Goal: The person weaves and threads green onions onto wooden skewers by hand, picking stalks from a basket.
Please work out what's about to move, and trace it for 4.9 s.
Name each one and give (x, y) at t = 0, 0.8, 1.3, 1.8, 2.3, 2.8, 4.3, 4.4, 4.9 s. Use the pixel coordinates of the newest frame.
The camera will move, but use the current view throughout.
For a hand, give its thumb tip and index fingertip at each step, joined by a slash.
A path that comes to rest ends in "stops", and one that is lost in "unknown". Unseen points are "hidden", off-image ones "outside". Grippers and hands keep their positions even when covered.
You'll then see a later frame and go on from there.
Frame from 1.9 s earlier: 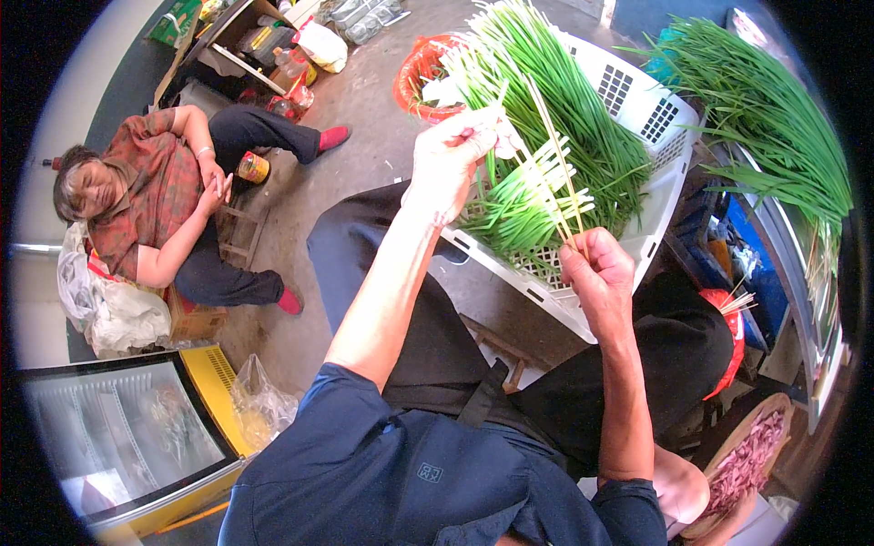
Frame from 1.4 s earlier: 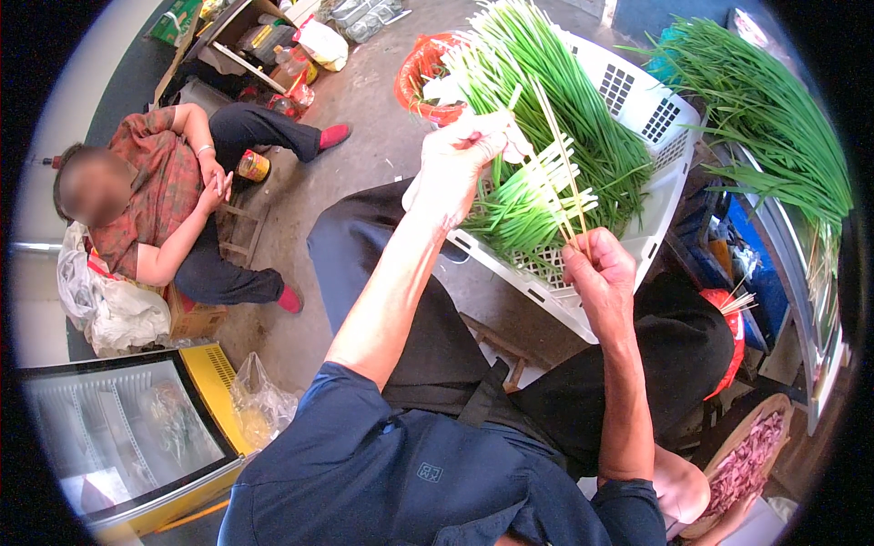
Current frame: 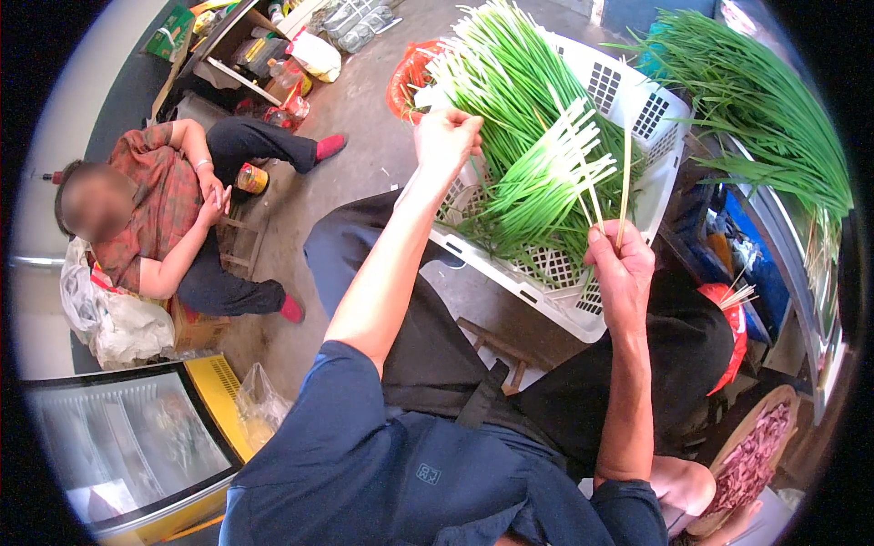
skewered bunch of green onions: (549, 172) (554, 174) (529, 181) (526, 182) (527, 183) (524, 188) hidden hidden (787, 106)
set of wooden skewers: (627, 175) (629, 182) (587, 157) (583, 158) (582, 159) (581, 161) hidden hidden hidden
green onion stalk: hidden (472, 137) (479, 138) (482, 143) (484, 143) (483, 151) hidden hidden hidden
left hand: (480, 120)/(477, 126) (465, 97)/(463, 99) (481, 117)/(471, 118) (480, 123)/(478, 120) (482, 125)/(480, 120) (477, 128)/(488, 124) (508, 186)/(509, 154) (511, 180)/(512, 148) (531, 188)/(533, 165)
right hand: (596, 232)/(594, 239) (595, 234)/(592, 241) (575, 241)/(574, 247) (571, 244)/(570, 249) stops

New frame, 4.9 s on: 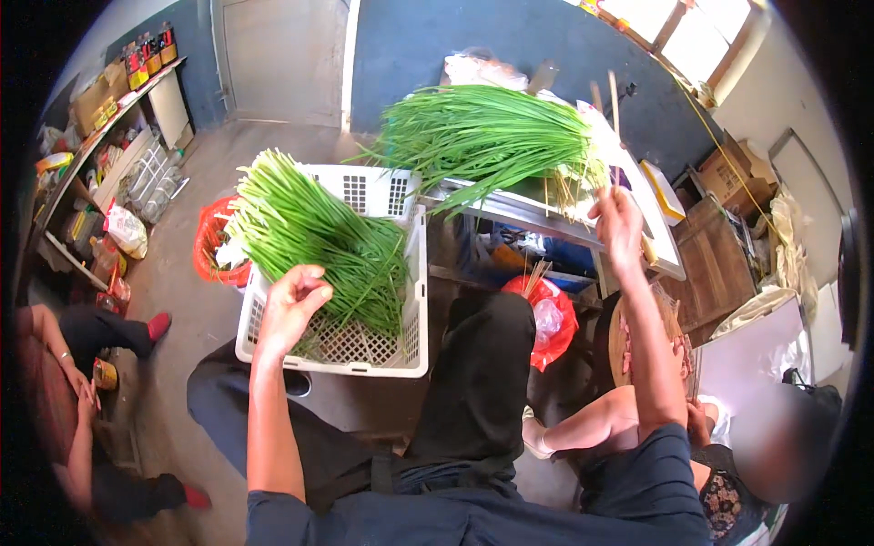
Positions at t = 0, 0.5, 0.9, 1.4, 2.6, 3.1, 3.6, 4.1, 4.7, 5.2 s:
set of wooden skewers: (616, 130) (326, 296) (251, 302) (261, 276) (249, 281) (251, 272) (238, 287) (239, 292) (239, 290) (237, 282)
left hand: (327, 291)/(322, 274) (359, 284)/(386, 278) (235, 266)/(259, 253) (248, 245)/(278, 238) (231, 255)/(252, 248) (229, 244)/(253, 240) (221, 257)/(237, 257) (222, 260)/(240, 260) (222, 261)/(239, 259) (222, 251)/(240, 256)
right hand: (604, 191)/(595, 197) (368, 348)/(366, 333) (473, 300)/(478, 290) (479, 268)/(481, 271) (524, 273)/(515, 272) unknown

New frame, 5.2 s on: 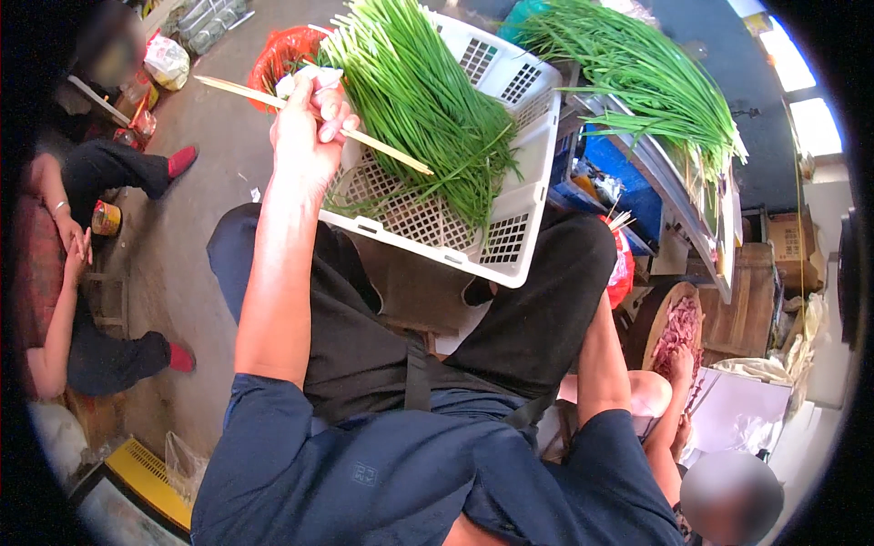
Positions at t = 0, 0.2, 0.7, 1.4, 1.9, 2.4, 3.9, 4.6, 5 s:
set of wooden skewers: (314, 117) (298, 120) (296, 125) (310, 127) (307, 127) (307, 129) (305, 134) (315, 131) (313, 135)
left hand: (304, 74)/(331, 84) (288, 80)/(308, 81) (279, 91)/(297, 96) (287, 92)/(314, 92) (286, 92)/(310, 90) (285, 93)/(311, 90) (291, 99)/(323, 100) (305, 93)/(337, 97) (305, 99)/(332, 101)

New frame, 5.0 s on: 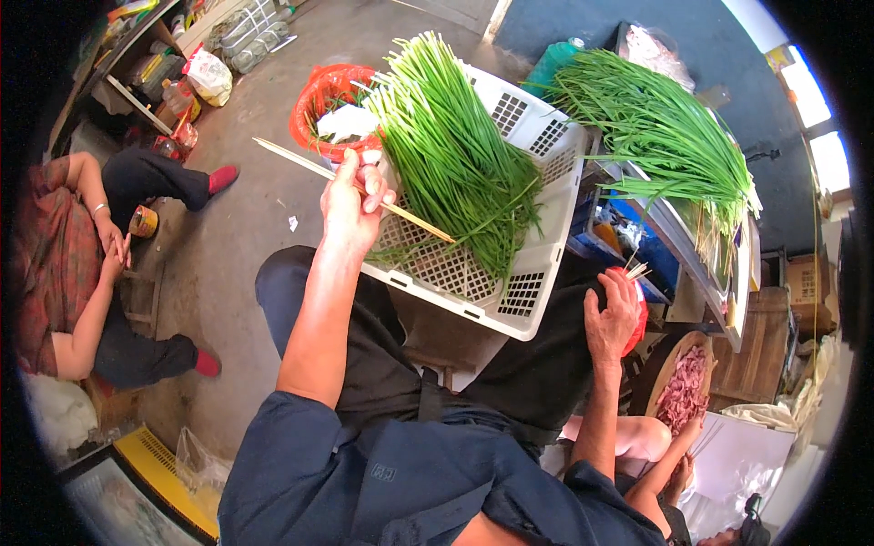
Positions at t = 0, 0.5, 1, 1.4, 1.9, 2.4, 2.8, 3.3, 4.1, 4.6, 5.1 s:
set of wooden skewers: (355, 187) (361, 188) (357, 188) (359, 186) (364, 188) (428, 217) (453, 232) (510, 232) (512, 241) stops
left hand: (349, 152)/(372, 156) (353, 150)/(379, 168) (351, 153)/(379, 158) (356, 152)/(383, 158) (358, 152)/(385, 158) (434, 176)/(471, 187) (488, 238)/(511, 242) (409, 151)/(405, 147) (424, 155)/(397, 134) (450, 150)/(437, 137) (404, 173)/(403, 161)
right hand: (595, 292)/(606, 277) (595, 286)/(605, 274) (607, 288)/(623, 270) (600, 320)/(633, 306) (591, 297)/(609, 278) (518, 276)/(524, 250) (479, 283)/(477, 285) (506, 290)/(505, 287) (505, 297)/(511, 296) stops

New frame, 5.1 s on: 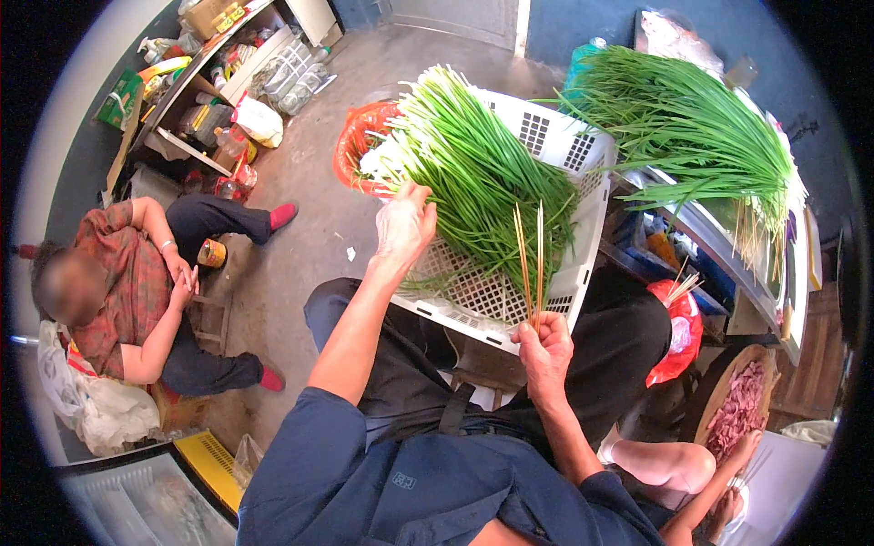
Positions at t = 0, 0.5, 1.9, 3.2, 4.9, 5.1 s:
green onion stalk: hidden hidden (428, 199) (466, 254) (495, 302) (498, 303)
left hand: (430, 207)/(428, 196) (458, 178)/(448, 175) (449, 164)/(451, 154) (484, 238)/(489, 234) (437, 195)/(439, 201) (443, 201)/(449, 211)

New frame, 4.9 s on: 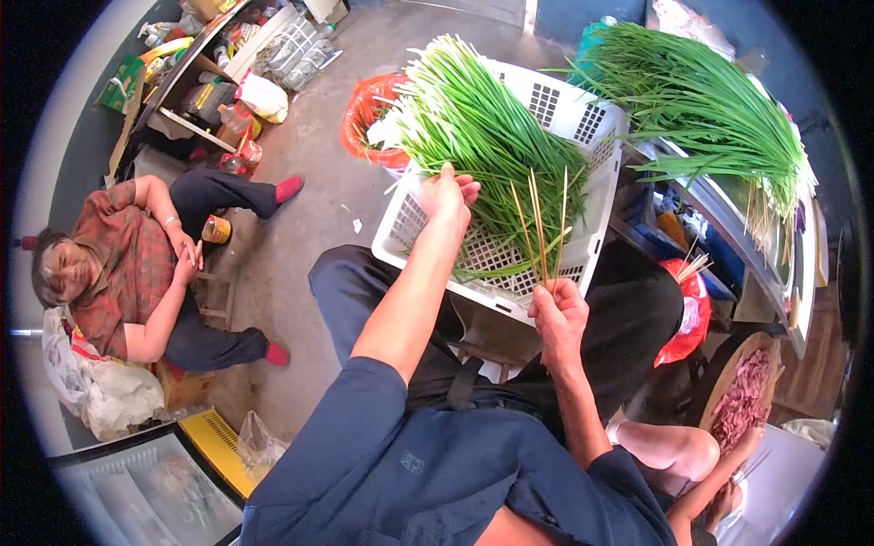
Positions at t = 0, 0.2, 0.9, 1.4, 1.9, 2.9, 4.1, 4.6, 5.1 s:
green onion stalk: hidden hidden (461, 195) (474, 203) (477, 204) (480, 224) (509, 263) (507, 264) (499, 266)
green onion stalk: hidden hidden hidden hidden hidden hidden hidden (458, 199) (480, 218)
left hand: (449, 164)/(452, 171) (456, 169)/(462, 179) (473, 182)/(474, 178) (480, 190)/(487, 187) (482, 192)/(487, 190) (489, 196)/(499, 197) (441, 172)/(439, 180) (447, 180)/(447, 182) (478, 196)/(478, 192)

